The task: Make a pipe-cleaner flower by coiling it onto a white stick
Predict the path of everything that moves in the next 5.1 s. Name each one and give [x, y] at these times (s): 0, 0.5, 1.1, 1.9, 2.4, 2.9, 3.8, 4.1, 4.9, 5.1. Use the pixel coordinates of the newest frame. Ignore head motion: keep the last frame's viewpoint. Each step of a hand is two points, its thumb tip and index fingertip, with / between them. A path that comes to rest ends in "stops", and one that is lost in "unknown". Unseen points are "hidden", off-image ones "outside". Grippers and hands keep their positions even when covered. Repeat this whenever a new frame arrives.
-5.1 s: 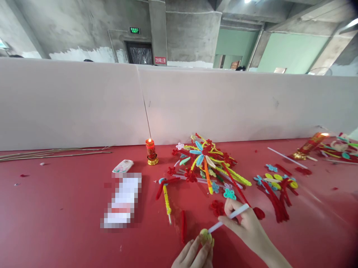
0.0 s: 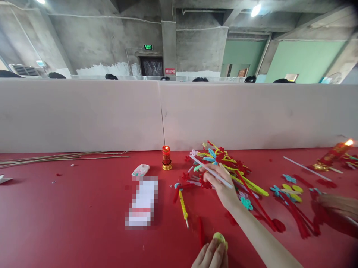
translucent white glue stick: [211, 171] [243, 224] [239, 230] [243, 232] [242, 245] [244, 256] [249, 239] stops
left hand: [221, 249]/[226, 245] [219, 256]/[230, 244] [220, 258]/[228, 247] stops
right hand: [207, 173]/[205, 169] [238, 225]/[236, 232] [234, 230]/[233, 237] [238, 232]/[236, 237] [234, 240]/[235, 244] [232, 251]/[240, 253] [248, 243]/[248, 251] [242, 237]/[247, 252] [248, 241]/[244, 239] [251, 244]/[250, 246]

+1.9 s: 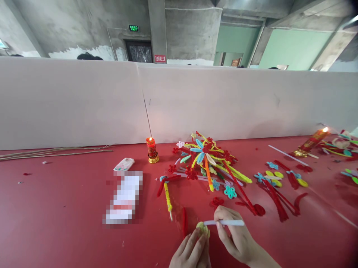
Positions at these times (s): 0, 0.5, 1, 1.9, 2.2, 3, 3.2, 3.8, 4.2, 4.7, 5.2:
translucent white glue stick: [223, 223] [222, 236] [222, 247] [228, 229] [229, 230] [229, 228] [230, 229] [226, 222] [226, 222] [226, 213] [227, 214]
right hand: [219, 222]/[216, 228] [214, 230]/[215, 235] [211, 242]/[219, 243] [227, 233]/[226, 241] [222, 228]/[225, 242] [228, 230]/[224, 229] [231, 233]/[229, 236] [223, 221]/[216, 226] [221, 222]/[214, 226] [225, 211]/[218, 214] [229, 215]/[226, 221]

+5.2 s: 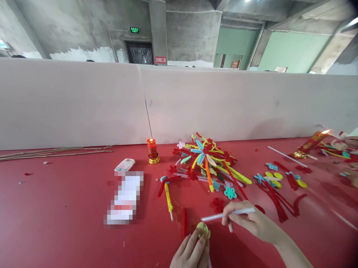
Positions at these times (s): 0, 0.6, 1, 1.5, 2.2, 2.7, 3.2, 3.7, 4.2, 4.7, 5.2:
translucent white glue stick: [228, 214] [227, 211] [227, 210] [231, 216] [232, 218] [234, 223] [229, 219] [224, 215] stops
right hand: [230, 215]/[226, 221] [229, 216]/[225, 217] [233, 208]/[219, 207] [226, 204]/[228, 224] [226, 210]/[227, 220] [232, 224]/[230, 223] [226, 220]/[236, 229] [227, 218]/[229, 224] [223, 216]/[223, 213] [227, 217]/[229, 221] [224, 210]/[219, 206]

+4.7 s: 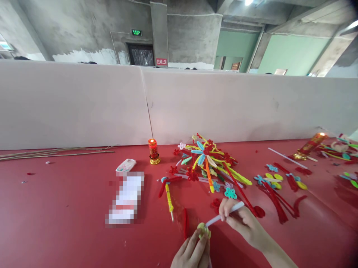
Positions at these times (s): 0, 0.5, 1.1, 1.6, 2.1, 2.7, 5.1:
translucent white glue stick: [224, 214] [225, 216] [227, 215] [228, 218] [231, 208] [233, 236] [224, 217]
left hand: [202, 249]/[211, 236] [203, 250]/[212, 238] [201, 249]/[210, 236] [200, 250]/[211, 237] [206, 256]/[211, 237] [208, 259]/[215, 239] unknown
right hand: [228, 217]/[230, 221] [225, 211]/[220, 206] [229, 214]/[231, 215] [229, 221]/[240, 233] [236, 215]/[226, 225] [252, 259]/[229, 253] [227, 217]/[223, 214]

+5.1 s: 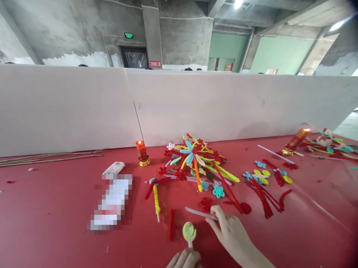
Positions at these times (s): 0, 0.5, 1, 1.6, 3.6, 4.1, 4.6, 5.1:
translucent white glue stick: [209, 216] [210, 215] [210, 222] [214, 215] [216, 218] stops
yellow pipe-cleaner coil on white stick: hidden hidden [189, 233] [189, 233] hidden hidden [191, 241] [190, 241]
short red pipe cleaner: [172, 225] [172, 225] [172, 225] [170, 221] [193, 227] [194, 231] [194, 237] [195, 240]
right hand: [210, 216]/[208, 213] [211, 216]/[208, 213] [211, 217]/[211, 223] [212, 214]/[213, 211] [202, 229]/[191, 227] [203, 227]/[194, 230] [201, 230]/[195, 236] [200, 230]/[195, 239]

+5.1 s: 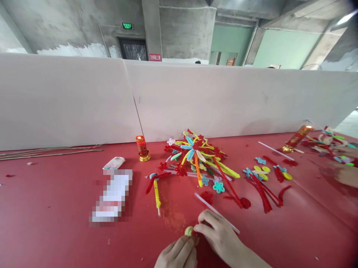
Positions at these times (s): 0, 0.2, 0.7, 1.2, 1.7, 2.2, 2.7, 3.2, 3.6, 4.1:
short red pipe cleaner: [195, 233] [195, 233] [196, 231] [196, 229] [197, 228] [198, 220] stops
left hand: [191, 252]/[197, 251] [190, 251]/[196, 251] [189, 251]/[196, 243] [187, 250]/[195, 240] [187, 249]/[195, 240] [188, 249]/[195, 241] [189, 248]/[195, 242] [187, 247]/[196, 240] [186, 248]/[194, 243] [186, 246]/[191, 232]
right hand: [200, 224]/[195, 232] [200, 224]/[194, 232] [201, 226]/[194, 229] [198, 224]/[193, 228] [206, 226]/[194, 226] [201, 228]/[195, 233] [198, 228]/[194, 234] [201, 231]/[195, 238] [199, 231]/[189, 231] [208, 225]/[199, 224]

